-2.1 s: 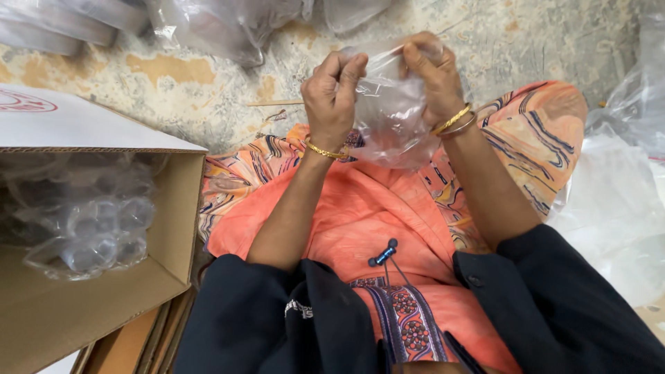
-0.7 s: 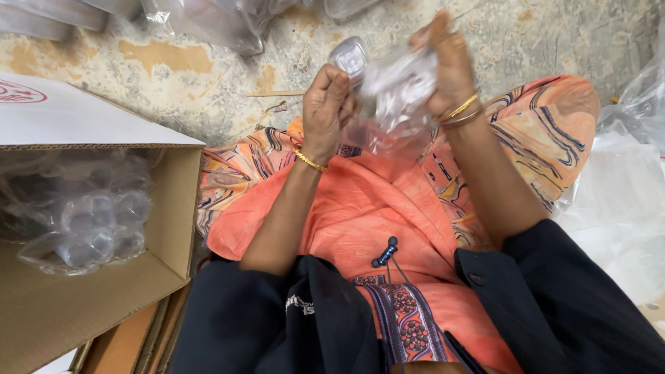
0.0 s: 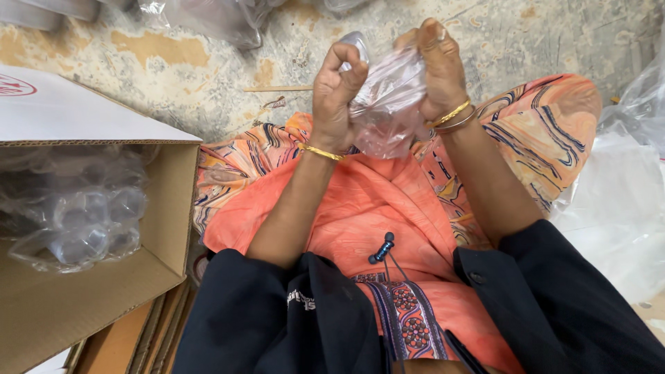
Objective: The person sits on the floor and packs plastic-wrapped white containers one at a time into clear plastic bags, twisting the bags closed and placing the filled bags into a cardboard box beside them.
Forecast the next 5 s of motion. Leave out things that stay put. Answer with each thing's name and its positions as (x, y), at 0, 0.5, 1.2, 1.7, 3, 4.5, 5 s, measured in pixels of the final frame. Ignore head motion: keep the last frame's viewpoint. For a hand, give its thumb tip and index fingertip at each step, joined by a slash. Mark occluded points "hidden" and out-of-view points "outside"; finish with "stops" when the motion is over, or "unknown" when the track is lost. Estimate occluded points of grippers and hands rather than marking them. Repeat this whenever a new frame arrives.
bunch of clear plastic bags: (389, 102) (389, 102) (360, 88) (396, 85) (432, 72) (358, 101) (358, 104)
translucent white square container: (353, 48) (353, 48) (353, 48) (329, 25) hidden hidden hidden
left hand: (372, 70)/(364, 68) (363, 53)/(368, 58) (302, 54)/(300, 47) (288, 46)/(296, 39) unknown
right hand: (430, 28)/(408, 50) (397, 65)/(403, 62) (386, 37)/(394, 43) (415, 30)/outside outside (371, 83)/(374, 77) (366, 81)/(373, 59)

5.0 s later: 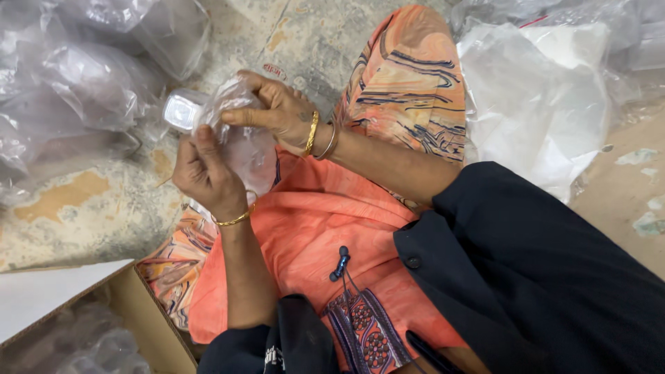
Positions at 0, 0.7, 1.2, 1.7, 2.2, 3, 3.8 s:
bunch of clear plastic bags: (241, 140) (265, 143) (266, 143) (263, 136) (268, 136) (262, 139) (257, 142)
left hand: (208, 129)/(212, 136) (239, 114)/(233, 116) (252, 114)/(242, 111) (219, 117)/(234, 135) (253, 111)/(244, 105) (230, 127)/(206, 117) (192, 145)/(178, 138)
right hand: (233, 118)/(227, 96) (249, 89)/(251, 82) (249, 86)/(254, 76) (246, 89)/(260, 69) (250, 82)/(254, 75) (262, 55)/(270, 62) (266, 90)/(278, 76)

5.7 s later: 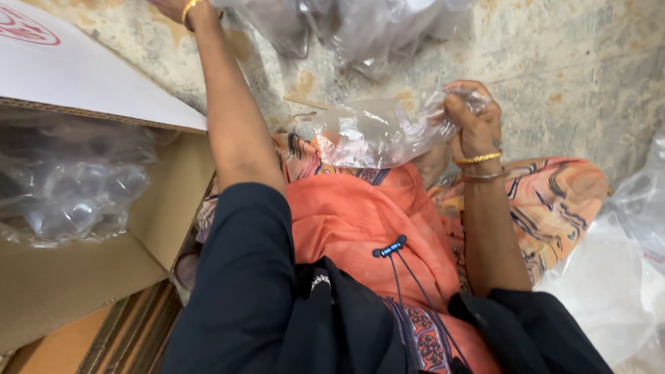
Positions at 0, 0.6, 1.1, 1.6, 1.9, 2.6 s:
bunch of clear plastic bags: (387, 130) (388, 169) (404, 181) (400, 181) (402, 175) (372, 77)
left hand: outside (388, 106)/(369, 59) (420, 125)/(420, 128) (417, 110)/(413, 112) (404, 107)/(404, 117) (340, 87)/(334, 73)
right hand: (448, 101)/(452, 91) (466, 94)/(455, 111) (442, 107)/(426, 116) (434, 113)/(449, 113) (432, 106)/(426, 108) (404, 54)/(411, 60)

